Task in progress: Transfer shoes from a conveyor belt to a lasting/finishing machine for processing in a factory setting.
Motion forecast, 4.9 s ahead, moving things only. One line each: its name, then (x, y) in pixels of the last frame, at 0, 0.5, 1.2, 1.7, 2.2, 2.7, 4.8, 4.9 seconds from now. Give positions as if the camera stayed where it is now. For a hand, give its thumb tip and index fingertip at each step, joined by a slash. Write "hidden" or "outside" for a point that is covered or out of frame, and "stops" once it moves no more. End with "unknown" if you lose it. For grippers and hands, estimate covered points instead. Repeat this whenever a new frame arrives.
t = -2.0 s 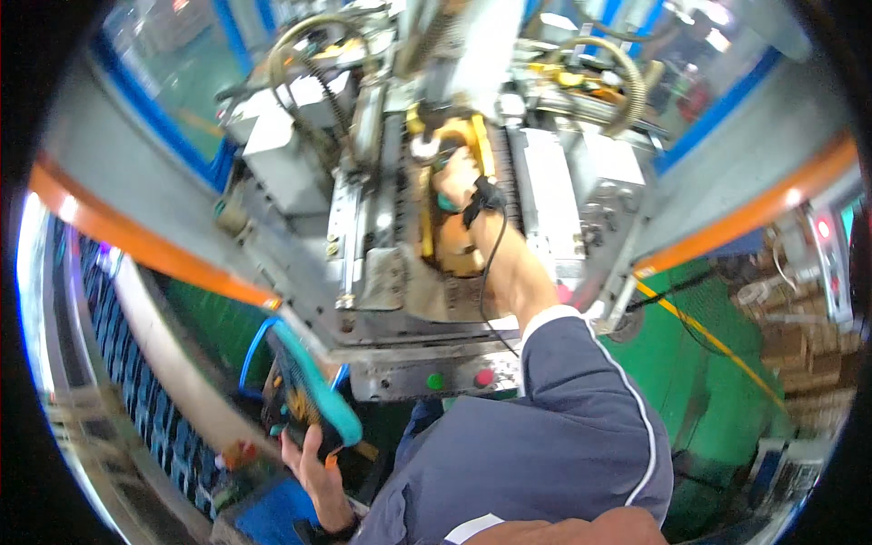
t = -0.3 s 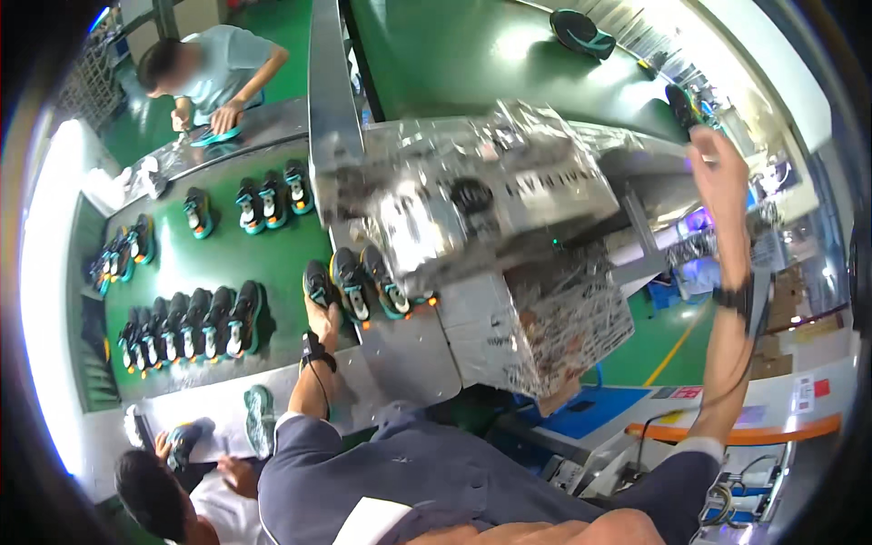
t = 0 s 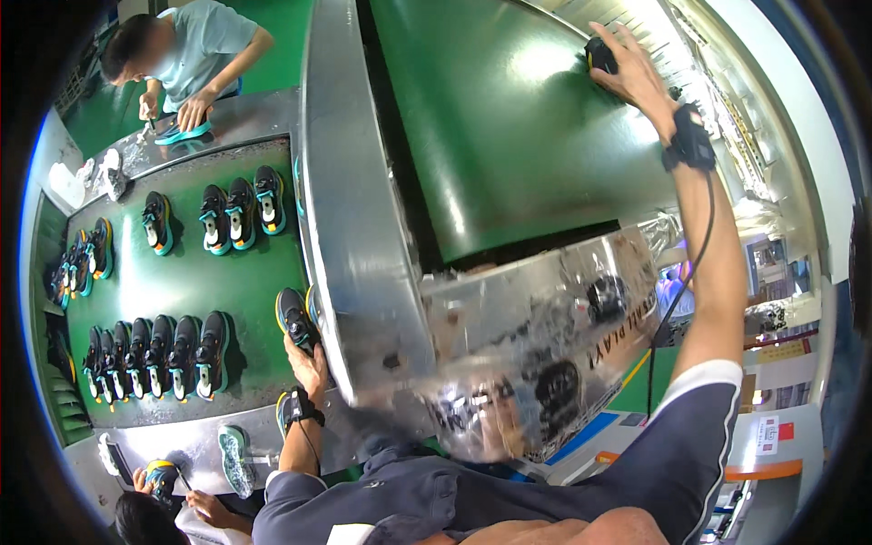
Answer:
black and teal sneaker: (296, 320) (221, 370) hidden hidden hidden hidden hidden hidden
black and teal sneaker: (601, 57) (652, 111) outside outside outside outside hidden hidden
black and teal sneaker: hidden hidden hidden outside outside (618, 532) (355, 309) (355, 309)
black and teal sneaker: hidden hidden hidden hidden hidden hidden (750, 137) (770, 172)
left hand: (317, 347)/(286, 333) (317, 367)/(294, 355) (610, 541)/outside outside outside (601, 530)/(603, 514) (444, 374)/(450, 361) (460, 387)/(469, 374)
right hand: (595, 65)/(599, 28) (663, 110)/(669, 102) outside outside outside outside (724, 172)/(763, 152) (737, 200)/(780, 190)

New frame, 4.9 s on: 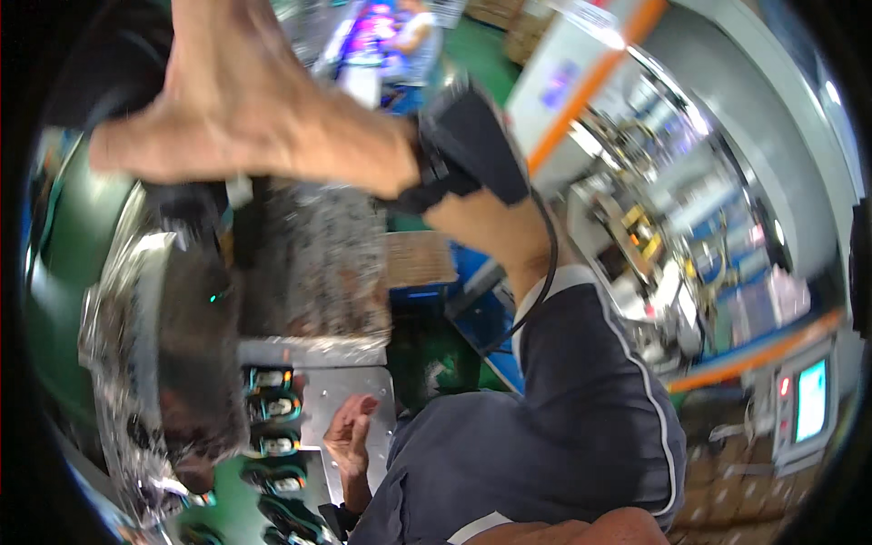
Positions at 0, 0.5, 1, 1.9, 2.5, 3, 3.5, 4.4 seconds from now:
black and teal sneaker: (116, 68) (583, 298) (638, 352) (626, 349) (622, 350) (619, 352) (681, 351) (661, 297)
black and teal sneaker: hidden hidden (703, 324) (703, 324) (703, 324) (703, 324) (703, 324) (669, 279)
left hand: (357, 416)/(352, 396) (536, 309)/(543, 298) (626, 352)/(621, 351) (648, 414)/(664, 404) (622, 428)/(616, 429) (670, 371)/(673, 362) (655, 298)/(648, 298) (642, 293)/(637, 291)
right hand: (146, 141)/(166, 17) (607, 291)/(607, 254) (644, 370)/(656, 358) (616, 367)/(624, 356) (598, 378)/(606, 368) (616, 365)/(624, 355) (690, 357)/(696, 353) (671, 292)/(674, 296)

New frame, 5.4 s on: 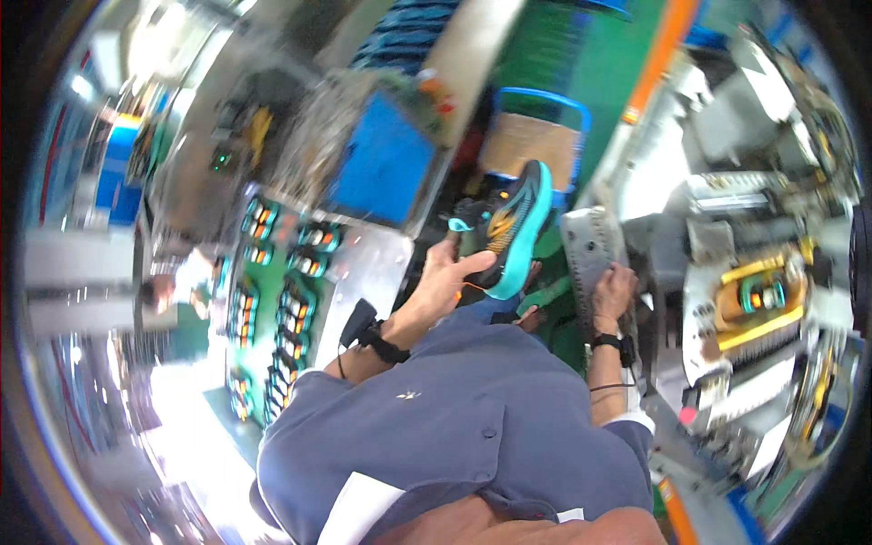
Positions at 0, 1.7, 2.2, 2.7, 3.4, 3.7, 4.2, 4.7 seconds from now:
black and teal sneaker: (504, 232) (309, 277) (341, 288) (368, 228) hidden hidden hidden hidden
black and teal sneaker: hidden hidden hidden (308, 41) (735, 388) (738, 428) (773, 301) (762, 279)
black and teal sneaker: hidden hidden hidden hidden (779, 317) (769, 277) (721, 272) (480, 243)
left hand: (489, 257)/(486, 231) (322, 282)/(322, 293) (346, 293)/(348, 303) (395, 234)/(377, 236) (728, 327)/(726, 295) (755, 303)/(758, 266) (681, 270)/(681, 249) (469, 265)/(468, 251)

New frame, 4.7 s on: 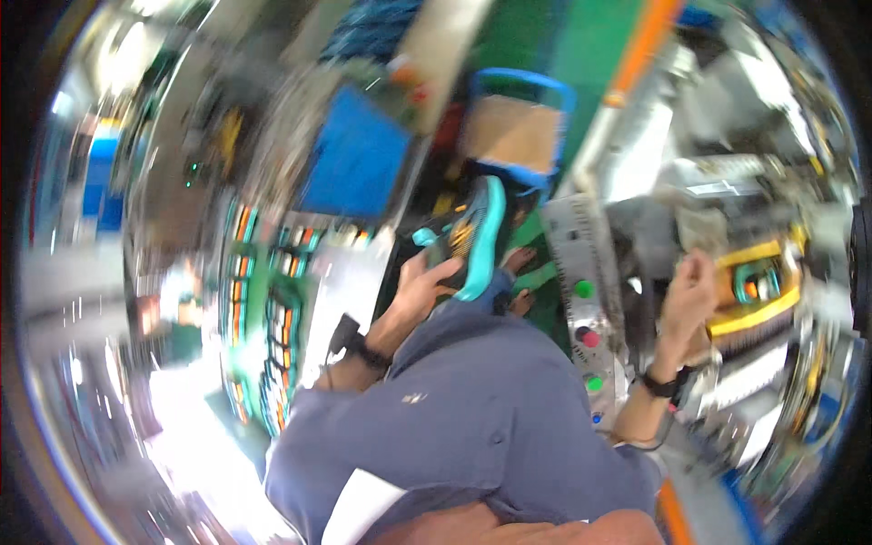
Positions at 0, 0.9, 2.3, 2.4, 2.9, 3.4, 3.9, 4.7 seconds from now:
black and teal sneaker: hidden hidden hidden hidden hidden (760, 314) (712, 289) (476, 263)
black and teal sneaker: (466, 241) (343, 248) hidden hidden hidden hidden hidden (347, 251)
black and teal sneaker: hidden hidden (313, 174) (430, 199) (684, 439) (693, 474) (767, 315) (755, 295)
left hand: (456, 261)/(455, 245) (374, 243)/(357, 249) (309, 195)/(376, 153) (412, 213)/(466, 180) (688, 417)/(706, 384) (745, 341)/(758, 301) (696, 274)/(703, 256) (455, 278)/(456, 263)
right hand: (690, 260)/(699, 251) (359, 29)/(353, 18) (361, 80)/(407, 53) (534, 208)/(568, 151) (672, 443)/(689, 447) (694, 485)/(703, 493) (776, 315)/(780, 327) (592, 258)/(594, 255)

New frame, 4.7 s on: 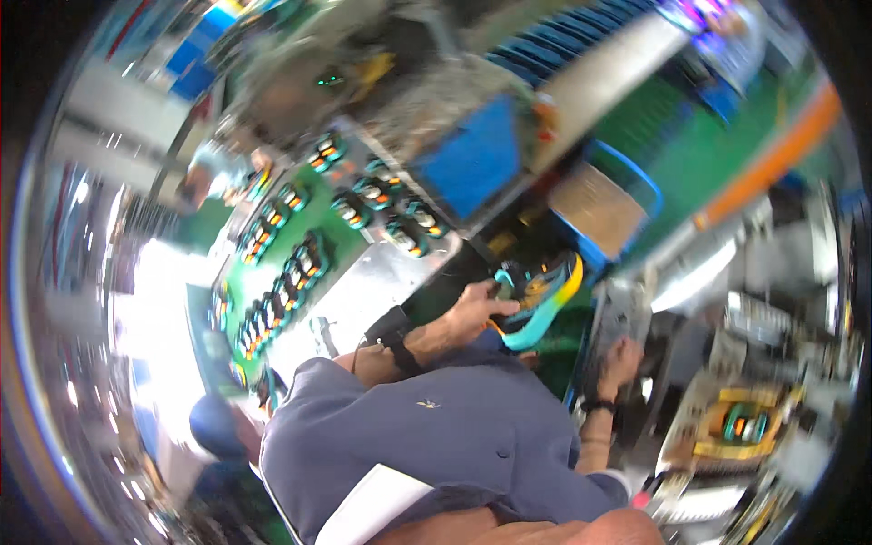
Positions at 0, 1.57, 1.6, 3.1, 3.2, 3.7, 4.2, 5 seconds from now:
black and teal sneaker: (537, 300) (258, 165) (256, 161) hidden hidden hidden hidden (232, 195)
black and teal sneaker: hidden hidden hidden (744, 466) (750, 447) (745, 415) (620, 251) (349, 241)
black and teal sneaker: hidden outside outside outside outside (744, 454) (752, 415) hidden
left hand: (515, 304)/(517, 292) (325, 185)/(314, 186) (325, 188)/(317, 189) (723, 462)/(733, 437) (726, 448)/(743, 418) (711, 396)/(717, 388) (573, 261)/(579, 243) (366, 259)/(370, 256)
right hand: (620, 342)/(622, 340) outside outside outside outside (748, 467)/(744, 480) (737, 396)/(742, 400) (586, 99)/(587, 95)

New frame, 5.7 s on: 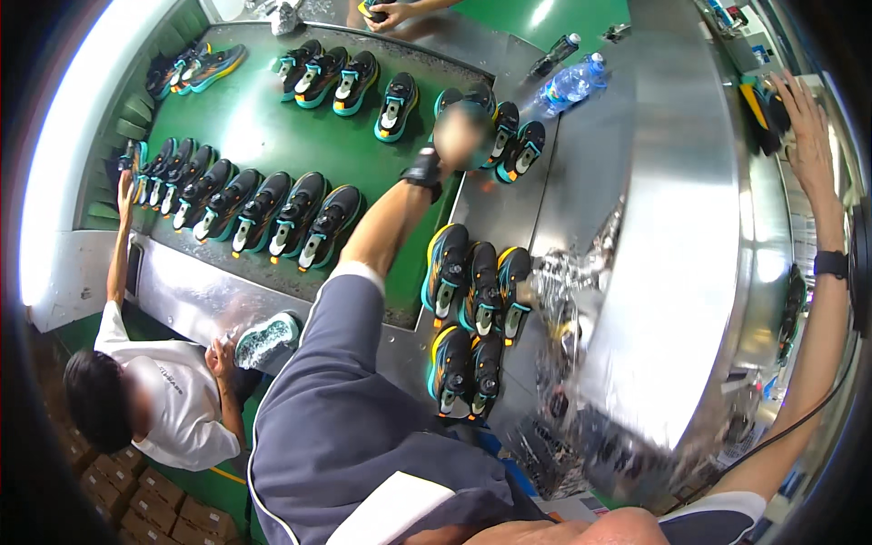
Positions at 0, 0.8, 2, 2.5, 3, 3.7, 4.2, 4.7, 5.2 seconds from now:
black and teal sneaker: (455, 112) (420, 139) (420, 139) (420, 139) (420, 139) (420, 139) (420, 139) (420, 139) hidden
black and teal sneaker: hidden hidden outside outside outside (404, 443) (418, 334) (430, 353) hidden
black and teal sneaker: (763, 113) (813, 380) outside outside outside hidden hidden hidden hidden
black and teal sneaker: hidden hidden hidden hidden hidden hidden (802, 330) (785, 234) outside
left hand: (475, 132)/(458, 114) (474, 352)/(486, 342) outside outside outside (404, 451)/(401, 439) (422, 364)/(407, 330) (423, 354)/(424, 336) (574, 521)/(602, 490)

